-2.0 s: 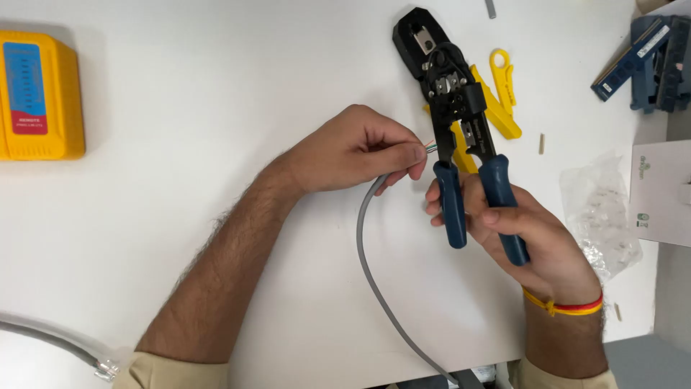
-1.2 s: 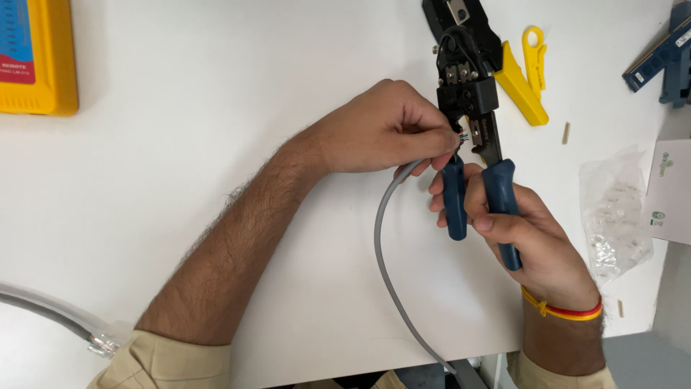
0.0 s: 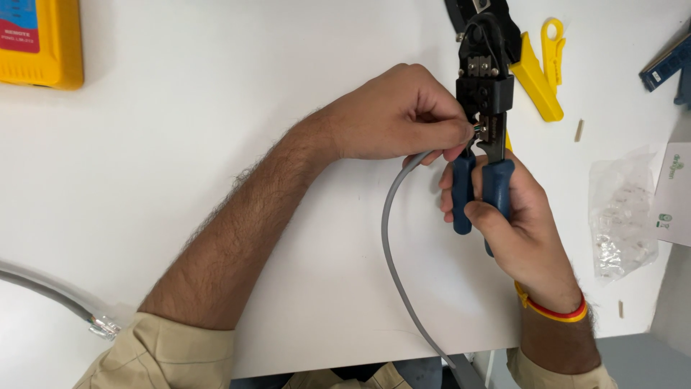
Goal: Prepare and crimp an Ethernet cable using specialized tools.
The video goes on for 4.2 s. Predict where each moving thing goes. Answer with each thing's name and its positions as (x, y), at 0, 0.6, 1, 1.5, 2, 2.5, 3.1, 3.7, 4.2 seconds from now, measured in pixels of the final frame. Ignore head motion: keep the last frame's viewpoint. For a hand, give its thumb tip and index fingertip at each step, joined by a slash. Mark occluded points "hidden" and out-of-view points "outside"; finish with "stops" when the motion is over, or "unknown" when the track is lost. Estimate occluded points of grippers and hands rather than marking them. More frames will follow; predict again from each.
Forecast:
blue-handled crimping tool: (484, 121) (482, 125) (483, 129) (487, 126) (484, 133) (489, 124) (495, 125) (502, 123) (491, 123)
gray Ethernet cable: (393, 272) (393, 273) (390, 274) (392, 275) (379, 276) (381, 273) (382, 271) (377, 268) (373, 270)
left hand: (462, 134)/(444, 160) (462, 136)/(444, 159) (462, 147)/(442, 167) (465, 140)/(447, 166) (460, 148)/(428, 167) (470, 146)/(437, 169) (473, 137)/(451, 166) (466, 135)/(443, 167) (463, 139)/(446, 166)
right hand: (477, 212)/(474, 190) (475, 205)/(476, 155) (445, 203)/(449, 190) (449, 204)/(450, 182) (459, 213)/(455, 189) (473, 193)/(475, 170) (464, 216)/(470, 164) (472, 221)/(489, 205) (469, 221)/(478, 194)

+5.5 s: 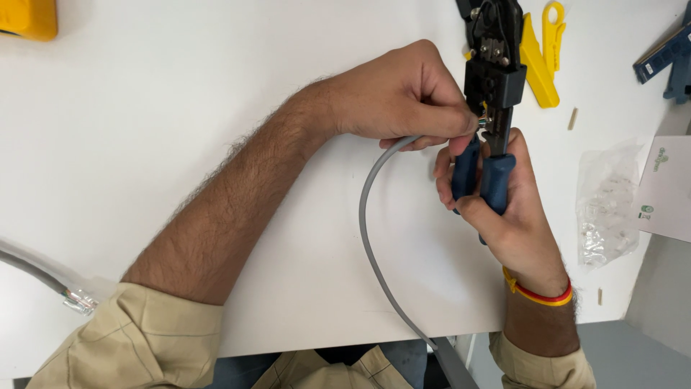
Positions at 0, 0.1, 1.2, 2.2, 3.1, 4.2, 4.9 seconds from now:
blue-handled crimping tool: (492, 111) (493, 111) (494, 111) (507, 112) (524, 113) (495, 110) (496, 111)
gray Ethernet cable: (369, 255) (369, 255) (368, 257) (368, 270) (362, 259) (361, 266) (361, 268)
left hand: (463, 126)/(441, 153) (463, 128)/(438, 154) (464, 128)/(432, 154) (472, 141)/(425, 162) (466, 131)/(430, 160) (468, 127)/(439, 158) (466, 130)/(442, 161)
right hand: (465, 205)/(465, 145) (465, 203)/(464, 144) (446, 196)/(451, 165) (475, 175)/(487, 141) (512, 228)/(477, 147) (478, 220)/(452, 159) (475, 213)/(453, 161)

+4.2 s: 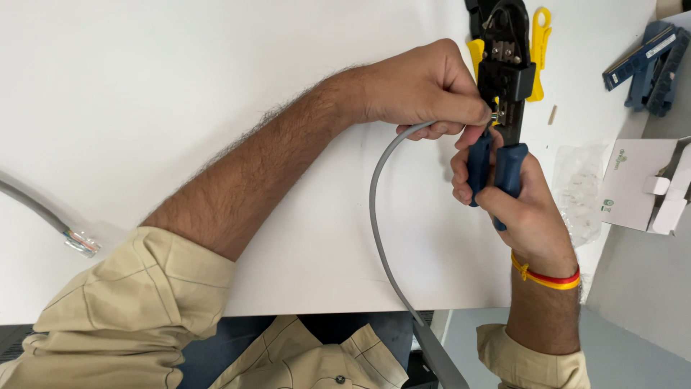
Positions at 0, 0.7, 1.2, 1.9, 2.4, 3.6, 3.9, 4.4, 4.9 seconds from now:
blue-handled crimping tool: (502, 106) (503, 107) (500, 105) (496, 102) (501, 104) (504, 111) (499, 112) (496, 114) (494, 118)
left hand: (482, 116)/(455, 143) (481, 118)/(457, 145) (476, 119)/(458, 144) (477, 121)/(444, 140) (477, 116)/(458, 138) (481, 133)/(457, 154) (479, 123)/(452, 147) (473, 127)/(454, 149) (471, 130)/(449, 149)
right hand: (481, 202)/(462, 147) (478, 196)/(462, 149) (467, 184)/(466, 152) (460, 182)/(463, 156) (499, 206)/(473, 168) (487, 214)/(476, 133) (485, 216)/(471, 135) (479, 210)/(473, 133) (478, 209)/(468, 141)

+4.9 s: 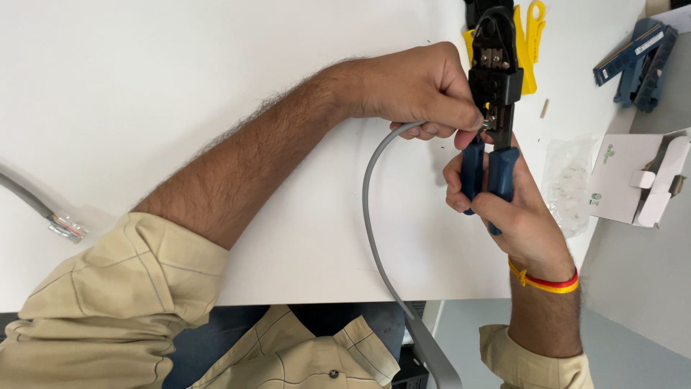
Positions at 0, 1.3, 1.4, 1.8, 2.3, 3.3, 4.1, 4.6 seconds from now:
blue-handled crimping tool: (492, 112) (526, 97) (520, 89) (539, 108) stops
gray Ethernet cable: (369, 232) (397, 235) (397, 230) (416, 232) (416, 237) (425, 233) (416, 234) (404, 247)
left hand: (470, 125)/(448, 145) (476, 77)/(472, 103) (462, 57)/(463, 79) (465, 57)/(464, 88) (464, 70)/(465, 93) (463, 76)/(469, 95) (450, 83)/(457, 98) (451, 115)/(452, 130)
right hand: (477, 204)/(466, 137) (495, 129)/(507, 136) (493, 128)/(516, 138) (540, 120)/(572, 107) (443, 94)/(435, 67) (461, 96)/(436, 92) (440, 104)/(428, 85) (465, 108)/(458, 92)

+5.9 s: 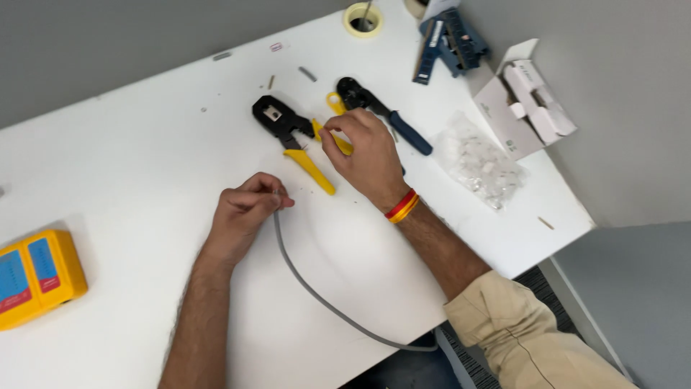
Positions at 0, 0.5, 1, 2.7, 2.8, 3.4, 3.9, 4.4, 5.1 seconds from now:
gray Ethernet cable: (329, 308) (335, 306) (355, 312) (336, 302) (338, 326) outside outside outside (345, 386)
left hand: (278, 200)/(282, 213) (280, 206)/(287, 215) (286, 214)/(292, 225) outside outside (240, 286)/(248, 282) (211, 294)/(227, 289) (209, 299)/(225, 292) (207, 304)/(224, 306)
right hand: (324, 136)/(330, 130) (526, 145)/(532, 136) (537, 138)/(542, 119) (396, 246)/(376, 232) (396, 245)/(377, 232) (345, 298)/(312, 255) outside/(293, 385) outside outside

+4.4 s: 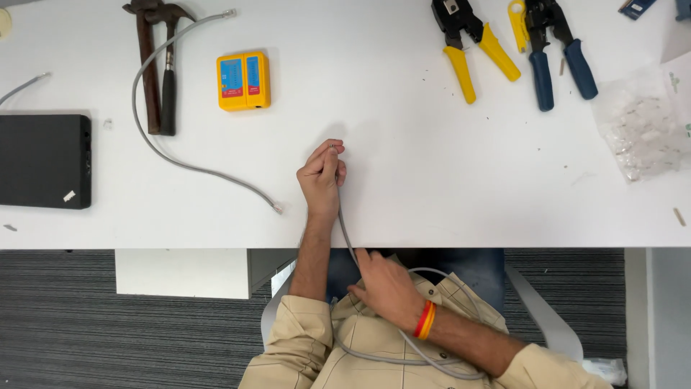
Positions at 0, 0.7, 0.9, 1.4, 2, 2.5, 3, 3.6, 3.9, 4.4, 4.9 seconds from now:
gray Ethernet cable: (389, 359) (406, 270) (400, 274) (460, 288) (496, 266) (512, 271) (510, 263) (411, 56) (431, 44) (407, 68) (483, 44)
left hand: (332, 148)/(345, 149) (329, 152)/(340, 160) (329, 158)/(339, 163) (404, 146)/(415, 158) (515, 146)/(528, 160) (497, 198)/(494, 220) (469, 179)/(468, 197) outside outside (552, 47)/(558, 52) (481, 95)/(496, 106)
right hand: (349, 287)/(363, 260) (331, 329)/(324, 323) (327, 334)/(328, 328) (517, 151)/(497, 120) (526, 140)/(515, 107) (528, 164)/(542, 163) (528, 154)/(543, 107) (511, 159)/(534, 133) (549, 157)/(566, 137) (529, 194)/(525, 165) (478, 152)/(488, 150)

